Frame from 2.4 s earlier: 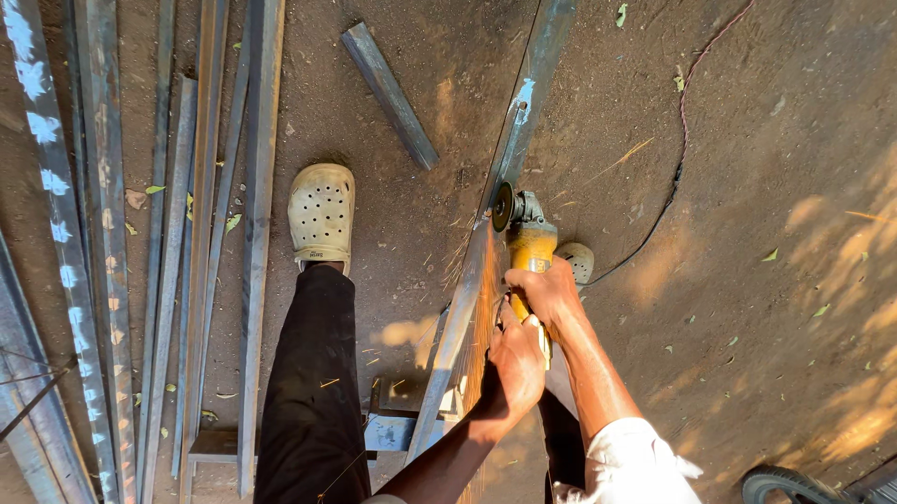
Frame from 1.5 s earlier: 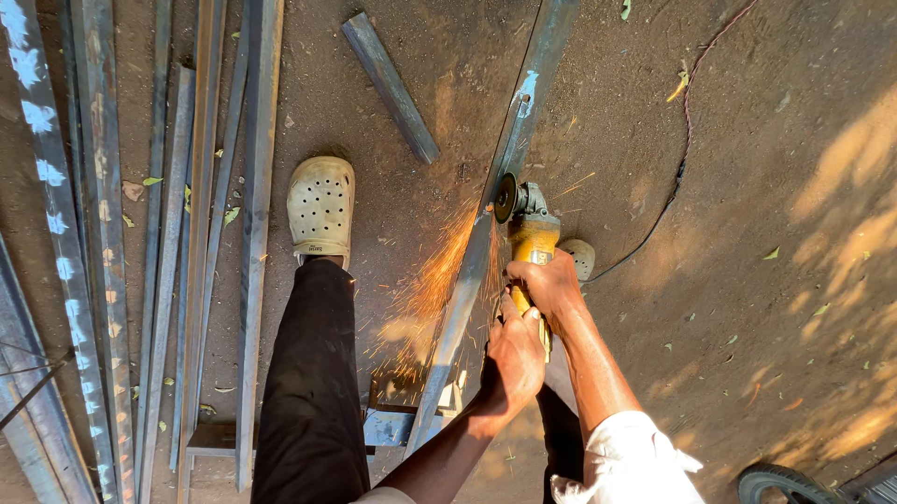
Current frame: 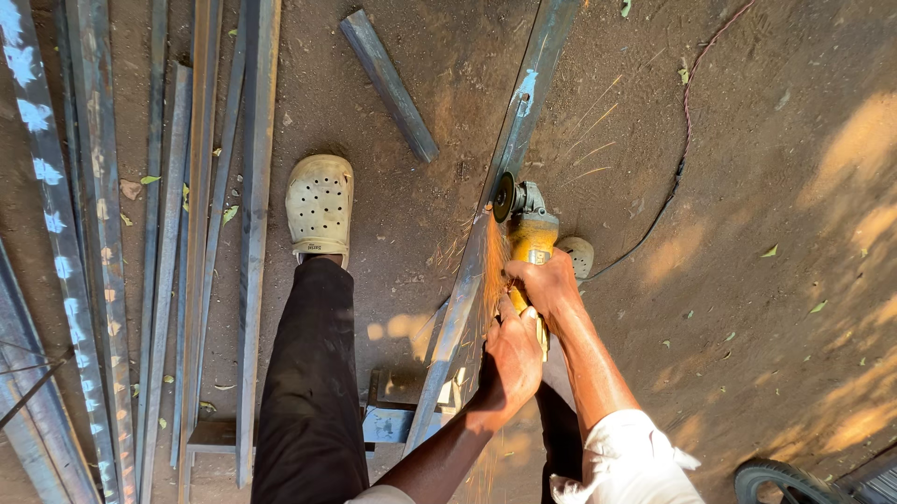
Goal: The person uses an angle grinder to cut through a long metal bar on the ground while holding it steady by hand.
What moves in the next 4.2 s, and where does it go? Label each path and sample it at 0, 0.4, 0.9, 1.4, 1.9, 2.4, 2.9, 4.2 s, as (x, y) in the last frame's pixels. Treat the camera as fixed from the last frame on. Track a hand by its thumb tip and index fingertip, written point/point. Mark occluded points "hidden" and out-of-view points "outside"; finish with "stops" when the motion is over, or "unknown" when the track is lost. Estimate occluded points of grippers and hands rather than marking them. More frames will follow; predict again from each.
right hand: (509, 267)/(513, 266) (510, 270)/(515, 269) (508, 268)/(514, 267) (509, 269)/(513, 269) (522, 263)/(524, 259) (521, 255)/(521, 258) stops

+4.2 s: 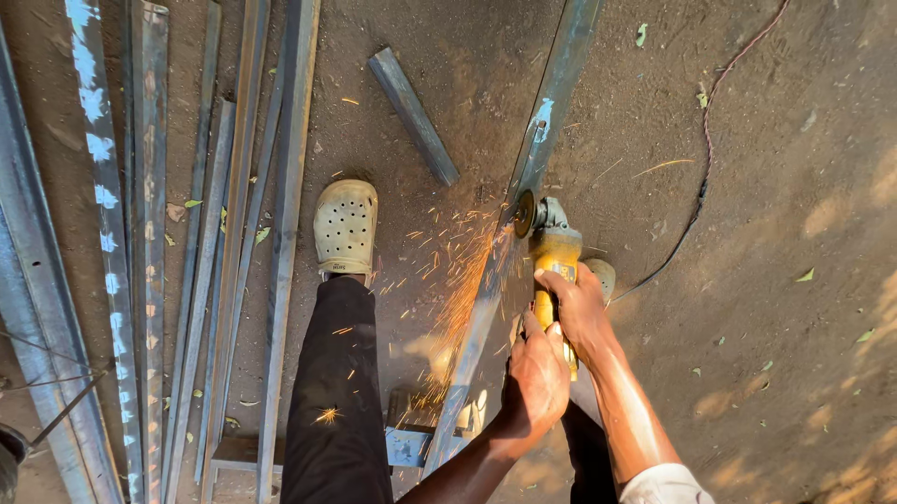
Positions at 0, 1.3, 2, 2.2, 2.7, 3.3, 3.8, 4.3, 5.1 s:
yellow angle grinder: (554, 266) (555, 252) (577, 202) (577, 203) (559, 245) (551, 267) (549, 267) (550, 267) (561, 241)
left hand: (558, 330)/(540, 320) (549, 318)/(544, 315) (575, 263)/(563, 267) (575, 265)/(563, 272) (553, 313)/(530, 291) (550, 330)/(527, 307) (547, 326)/(522, 306) (550, 328)/(530, 312) (558, 307)/(535, 281)
right hand: (541, 270)/(543, 273) (540, 259)/(540, 267) (561, 210)/(563, 213) (564, 214)/(563, 215) (559, 255)/(548, 256) (552, 275)/(540, 269) (550, 277)/(540, 265) (552, 277)/(540, 264) (562, 248)/(549, 248)

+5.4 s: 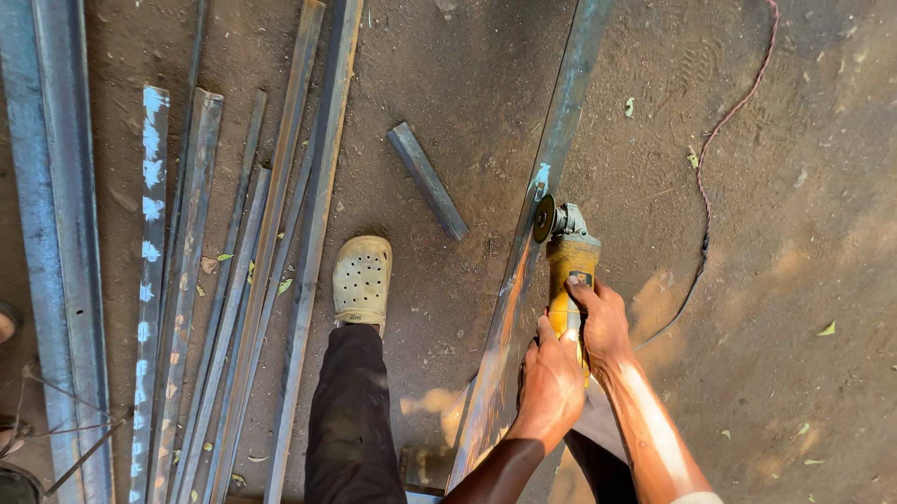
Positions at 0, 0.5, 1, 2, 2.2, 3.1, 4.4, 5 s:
yellow angle grinder: (572, 272) (578, 252) (577, 277) (553, 311) (552, 315) (554, 309) (557, 306) (558, 302)
left hand: (570, 335)/(545, 319) (577, 312)/(558, 307) (588, 304)/(539, 291) (552, 368)/(540, 355) (551, 370)/(539, 358) (552, 367)/(531, 348) (555, 365)/(532, 346) (555, 362)/(533, 338)
right hand: (574, 281)/(561, 280) (578, 261)/(569, 259) (572, 270)/(564, 276) (551, 314)/(541, 312) (549, 316)/(540, 313) (553, 315)/(543, 313) (555, 313)/(545, 310) (557, 309)/(547, 307)

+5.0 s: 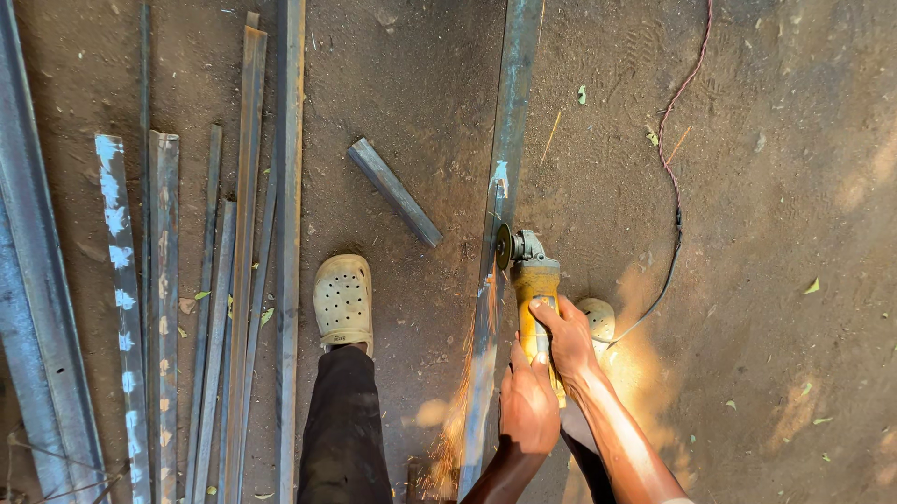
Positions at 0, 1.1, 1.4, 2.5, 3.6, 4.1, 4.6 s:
yellow angle grinder: (537, 295) (546, 252) (547, 243) (539, 298) stops
left hand: (540, 356)/(517, 335) (553, 310)/(535, 304) (555, 303)/(543, 304) (547, 361)/(531, 346) (546, 353)/(522, 334) stops
right hand: (536, 303)/(528, 302) (548, 259)/(541, 258) (551, 252)/(544, 249) (539, 304)/(532, 308) (539, 298)/(532, 303) stops

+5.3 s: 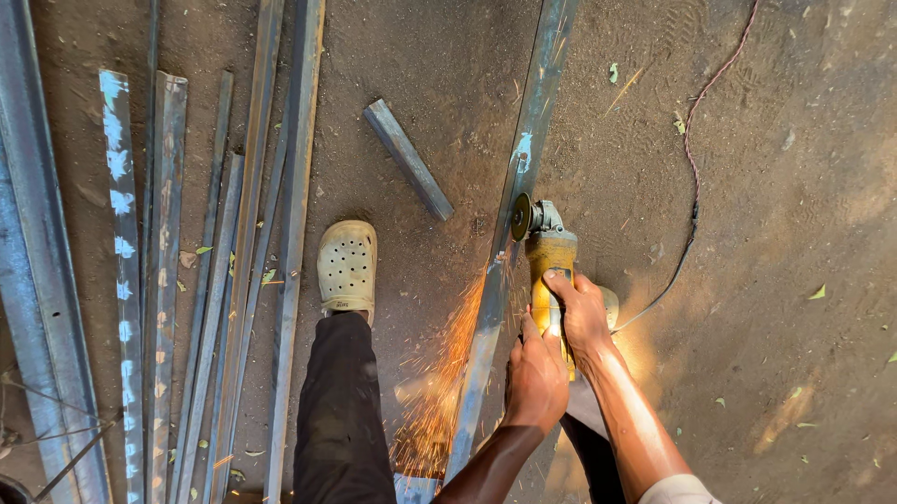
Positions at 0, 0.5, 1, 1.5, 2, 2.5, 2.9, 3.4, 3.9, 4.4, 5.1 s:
yellow angle grinder: (551, 270) (552, 269) (550, 269) (551, 263) (552, 265) (551, 264) (553, 259) (552, 257) (553, 259) (552, 259) (556, 251)

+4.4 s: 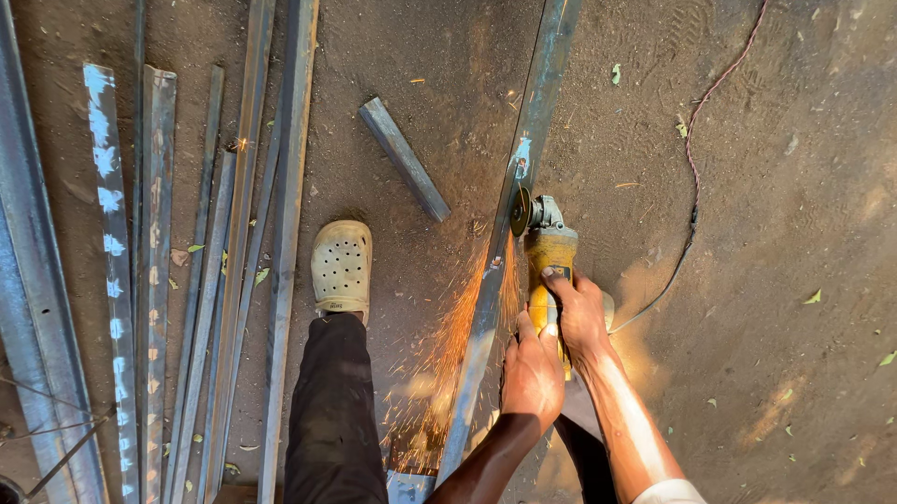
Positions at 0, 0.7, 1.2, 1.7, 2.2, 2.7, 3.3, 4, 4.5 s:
yellow angle grinder: (549, 266) (553, 258) (555, 256) (563, 234) (561, 241) (560, 250) (563, 258) (560, 260) (566, 244)
left hand: (551, 328)/(523, 312) (558, 324)/(526, 311) (560, 323)/(528, 311) (566, 297)/(548, 301) (564, 307)/(546, 305) (564, 321)/(539, 308) (421, 239)/(419, 232) (386, 229)/(390, 227) (394, 224)/(398, 224)
right hand: (550, 274)/(540, 271) (549, 266)/(543, 275) (549, 263)/(545, 272) (551, 242)/(554, 244) (548, 249)/(550, 255) (546, 273)/(546, 284) (535, 267)/(544, 273) (536, 269)/(550, 269) (539, 255)/(548, 249)

